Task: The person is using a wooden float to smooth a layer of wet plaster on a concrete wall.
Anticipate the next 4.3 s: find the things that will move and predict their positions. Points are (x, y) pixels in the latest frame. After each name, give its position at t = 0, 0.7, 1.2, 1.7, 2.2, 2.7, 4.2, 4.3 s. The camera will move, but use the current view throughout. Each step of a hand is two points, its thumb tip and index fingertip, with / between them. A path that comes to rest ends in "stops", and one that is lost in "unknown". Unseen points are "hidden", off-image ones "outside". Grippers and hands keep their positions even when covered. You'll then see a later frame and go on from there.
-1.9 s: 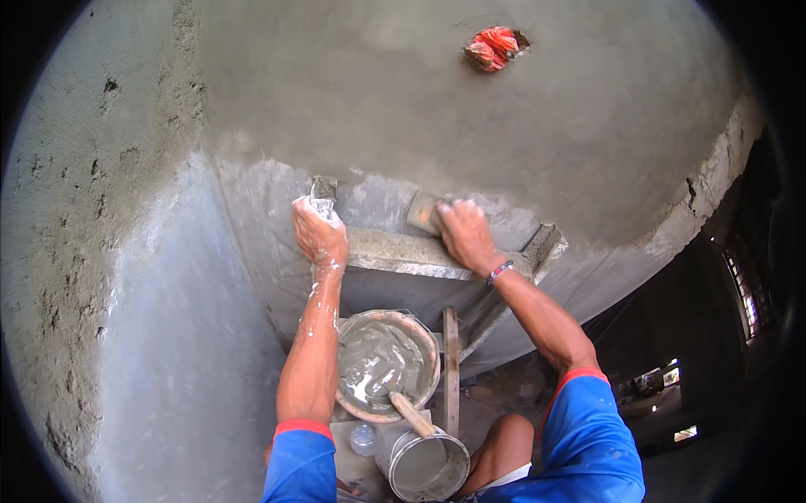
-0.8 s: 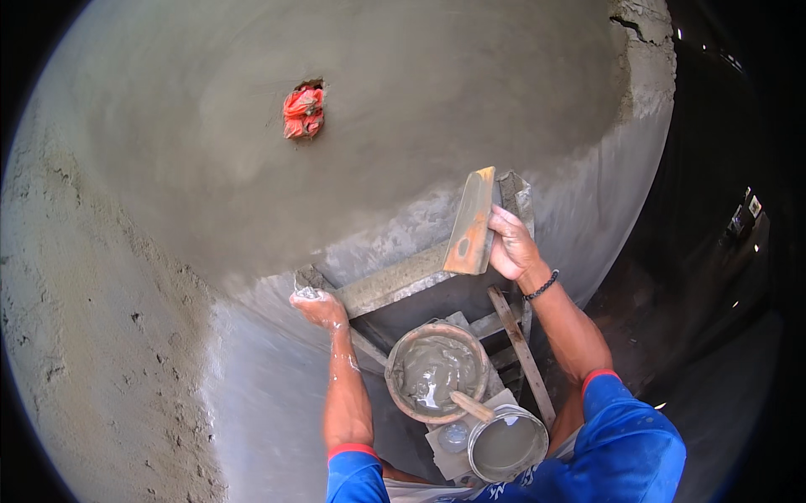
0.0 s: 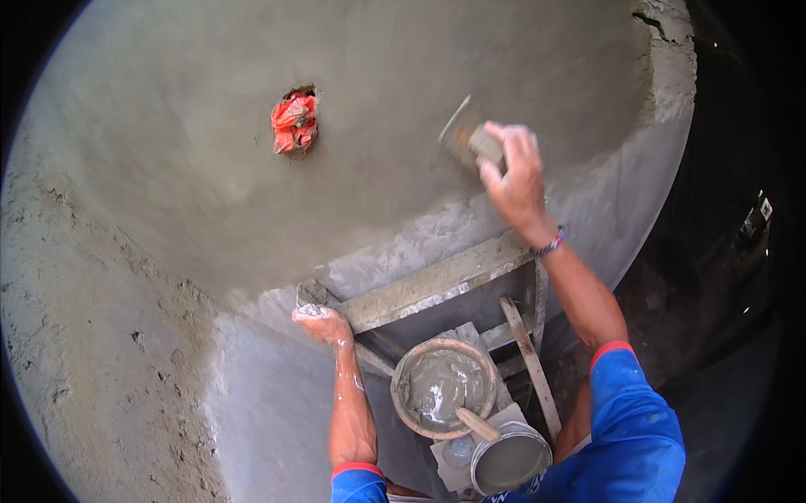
wooden plastering float: (479, 141) (467, 113) (518, 138) (373, 251) (529, 140) (472, 198) (476, 180) (496, 160)
right hand: (481, 166)/(484, 133) (453, 141)/(467, 110) (506, 149)/(525, 127) (382, 260)/(387, 230) (531, 137)/(553, 129) (478, 197)/(498, 172) (487, 178)/(512, 161) (506, 156)/(532, 143)

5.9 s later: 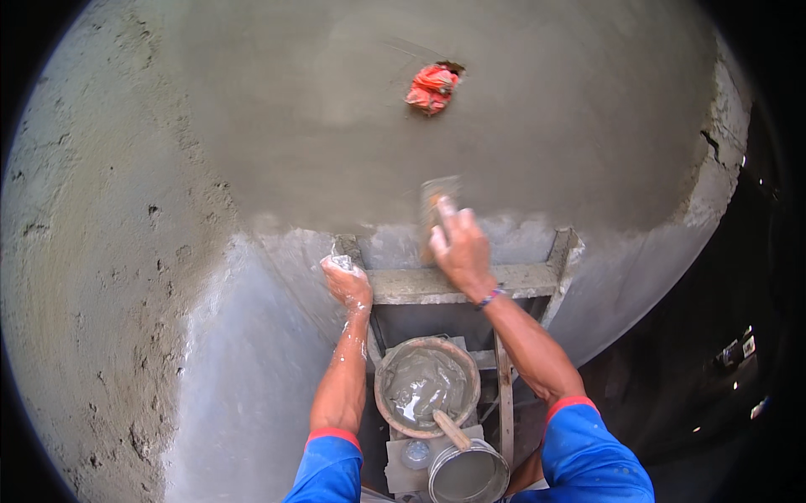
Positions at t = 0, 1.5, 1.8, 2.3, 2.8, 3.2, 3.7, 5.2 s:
wooden plastering float: (441, 220) (342, 93) (370, 203) (410, 231) (479, 275) (490, 417) (485, 477) (595, 54)
left hand: (349, 266)/(330, 258) (361, 261)/(343, 252) (363, 258)/(347, 250) (369, 258)/(350, 249) (365, 261)/(346, 254) (346, 242)/(331, 238) (356, 262)/(333, 250) (356, 259)/(341, 246)
right hand: (444, 226)/(450, 193) (350, 104)/(349, 72) (386, 195)/(373, 178) (416, 237)/(401, 220) (488, 272)/(470, 257) (498, 423)/(480, 394) (485, 475)/(477, 465) (574, 74)/(580, 49)

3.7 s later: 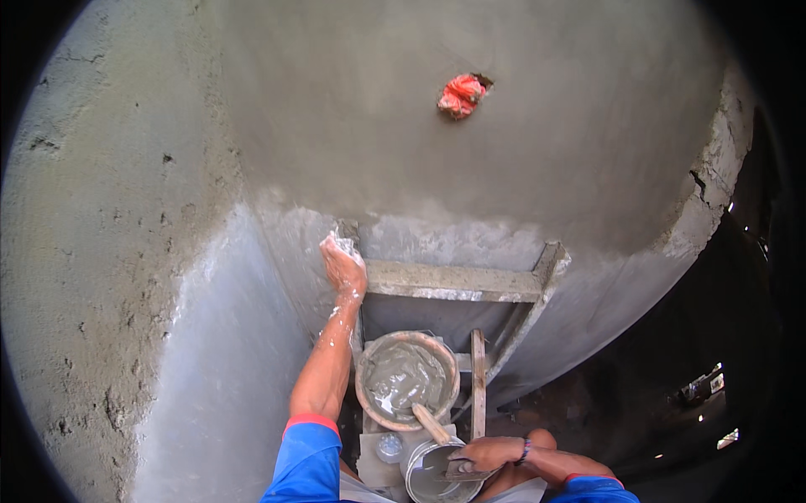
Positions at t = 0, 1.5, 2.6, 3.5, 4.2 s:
wooden plastering float: (461, 472) (597, 89) (529, 106) (550, 58) (536, 79)
left hand: (349, 251)/(328, 236) (349, 248)/(337, 233) (357, 241)/(346, 241) stops
right hand: (461, 469)/(452, 459) (576, 104)/(585, 83) (535, 111)/(519, 84) (546, 75)/(534, 47) (530, 94)/(512, 68)

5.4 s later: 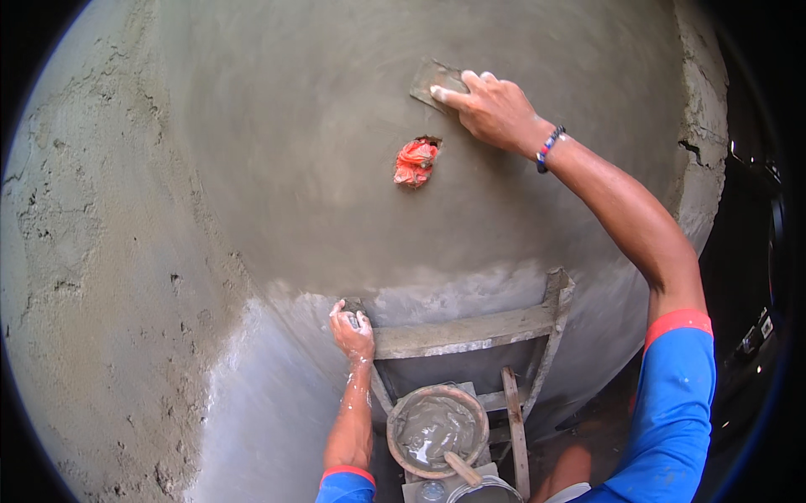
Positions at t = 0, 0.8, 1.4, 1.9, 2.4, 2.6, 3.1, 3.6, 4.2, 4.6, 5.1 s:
wooden plastering float: (450, 92) (479, 157) (567, 127) (538, 142) (531, 128) (551, 200) (533, 208) (516, 191) (476, 209) (467, 172) (469, 182)
right hand: (467, 105)/(438, 89) (489, 164)/(464, 145) (558, 141)/(553, 111) (538, 165)/(533, 133) (535, 158)/(524, 128) (550, 209)/(535, 186) (531, 220)/(524, 192) (508, 206)/(504, 174) (474, 228)/(471, 195) (459, 188)/(460, 149) (463, 203)/(464, 165)

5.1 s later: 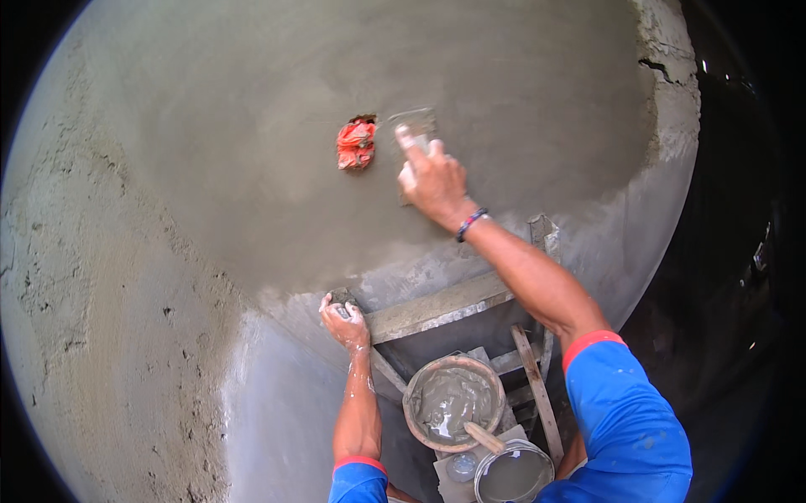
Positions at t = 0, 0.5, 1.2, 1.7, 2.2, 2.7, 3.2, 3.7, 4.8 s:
wooden plastering float: (417, 153) (489, 137) (450, 104) (520, 101) (419, 49) (372, 29) (353, 36) (363, 91) (370, 63)
right hand: (417, 175)/(408, 138) (492, 149)/(477, 117) (448, 122)/(436, 85) (515, 113)/(509, 78) (421, 49)/(408, 19) (372, 32)/(343, 13) (366, 38)/(328, 26) (380, 89)/(338, 87) (383, 71)/(347, 53)

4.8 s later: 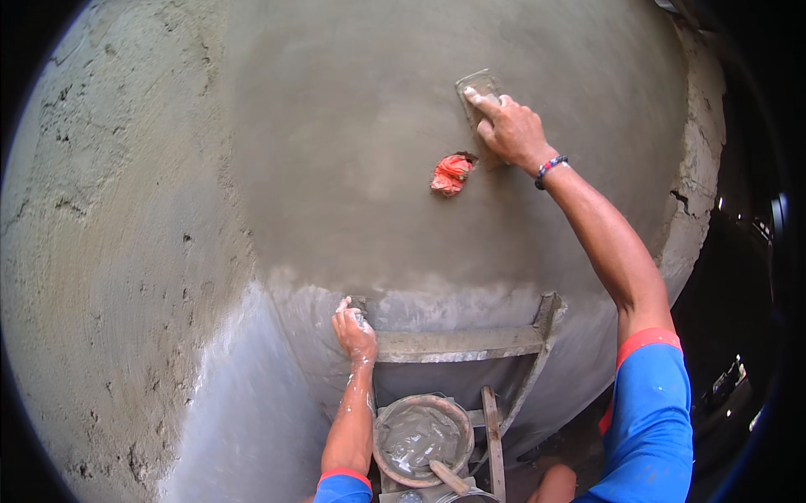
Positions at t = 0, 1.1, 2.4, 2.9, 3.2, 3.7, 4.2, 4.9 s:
wooden plastering float: (486, 113) (497, 143) (542, 107) (510, 130) (490, 83) (568, 163) (474, 254) (461, 240)
left hand: (359, 319)/(358, 313) (353, 321)/(352, 315) (355, 322)/(354, 314) (355, 321)/(354, 312) (353, 320)/(352, 312) (360, 319)/(358, 311) (366, 321)/(353, 306) (462, 258)/(467, 241)
right hand: (492, 125)/(472, 96) (509, 157)/(487, 131) (543, 113)/(529, 84) (518, 146)/(493, 123) (496, 81)/(479, 55) (570, 161)/(572, 131) (463, 268)/(463, 236) (485, 299)/(487, 275)

